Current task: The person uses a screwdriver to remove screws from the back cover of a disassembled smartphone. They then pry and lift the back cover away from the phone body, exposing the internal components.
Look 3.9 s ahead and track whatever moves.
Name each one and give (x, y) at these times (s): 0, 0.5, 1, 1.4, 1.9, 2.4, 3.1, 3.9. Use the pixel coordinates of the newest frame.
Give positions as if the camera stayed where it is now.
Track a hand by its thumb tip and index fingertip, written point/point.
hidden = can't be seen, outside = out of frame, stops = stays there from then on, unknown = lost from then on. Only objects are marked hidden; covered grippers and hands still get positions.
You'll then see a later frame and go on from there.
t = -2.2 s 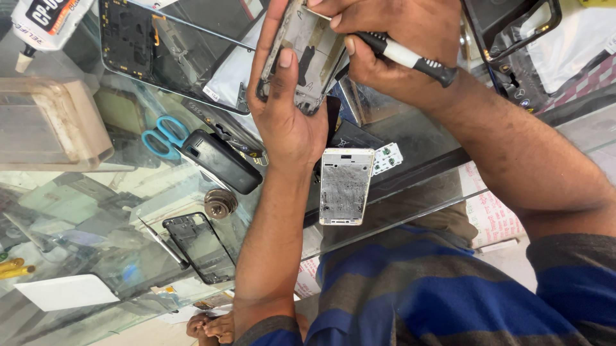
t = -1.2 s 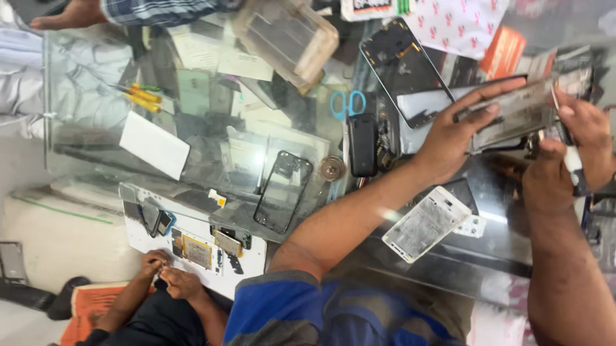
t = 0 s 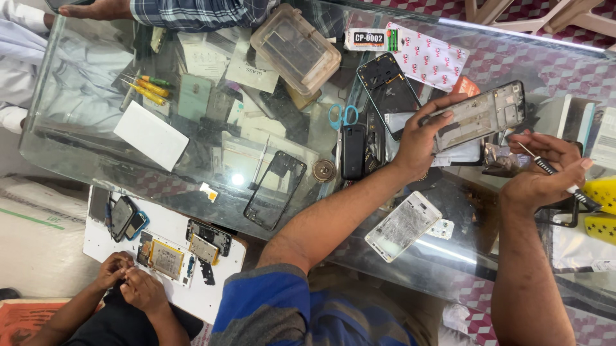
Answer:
grey metal smartphone chassis: (475, 116) (483, 118) (487, 119) (490, 120) (493, 118) (493, 119) (493, 120) (511, 134)
black and white screwdriver: (560, 177) (554, 162) (582, 175) (580, 174) (566, 165) (589, 180) (588, 179) (576, 197)
left hand: (450, 116)/(461, 103) (452, 119)/(463, 105) (458, 117)/(469, 106) (460, 118)/(471, 107) (461, 118)/(473, 105) (459, 117)/(472, 105) (460, 118)/(472, 106) (471, 130)/(486, 114)
right hand: (585, 167)/(537, 142) (552, 135)/(551, 127) (593, 157)/(570, 127) (606, 163)/(550, 138) (556, 136)/(555, 120) (605, 164)/(545, 153) (605, 169)/(541, 163) (578, 156)/(569, 146)

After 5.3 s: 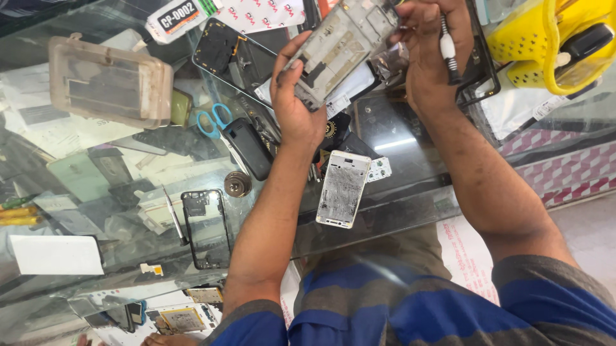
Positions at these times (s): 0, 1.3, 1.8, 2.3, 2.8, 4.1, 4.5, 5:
grey metal smartphone chassis: (342, 46) (350, 78) (320, 60) (347, 58) (346, 58) (348, 75) stops
black and white screwdriver: (447, 42) (373, 68) (422, 45) (389, 77) (397, 71) (397, 79) (394, 81) (402, 78)
left hand: (296, 65)/(305, 39) (343, 53)/(363, 31) (287, 48)/(307, 10) (315, 38)/(352, 25) (310, 39)/(350, 32) (312, 52)/(342, 49) (311, 54)/(335, 53) (313, 57)/(336, 61)
right hand: (431, 13)/(417, 13) (348, 35)/(348, 22) (415, 7)/(381, 0) (353, 67)/(357, 58) (355, 73)/(361, 66) (358, 77)/(362, 72) (356, 76)/(356, 73) (364, 79)/(363, 77)

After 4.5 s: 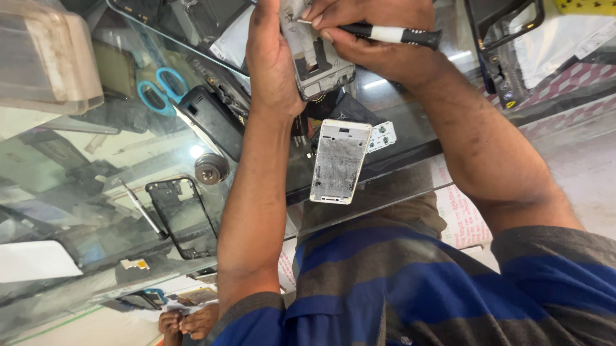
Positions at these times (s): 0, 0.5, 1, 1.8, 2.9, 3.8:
black and white screwdriver: (377, 33) (388, 26) (388, 33) stops
left hand: outside (265, 2)/(298, 2) (271, 1)/(309, 1) outside outside outside
right hand: (325, 29)/(323, 27) (336, 31)/(334, 29) (338, 30)/(336, 27) (341, 30)/(341, 27) (339, 26)/(340, 20) (342, 28)/(342, 26)

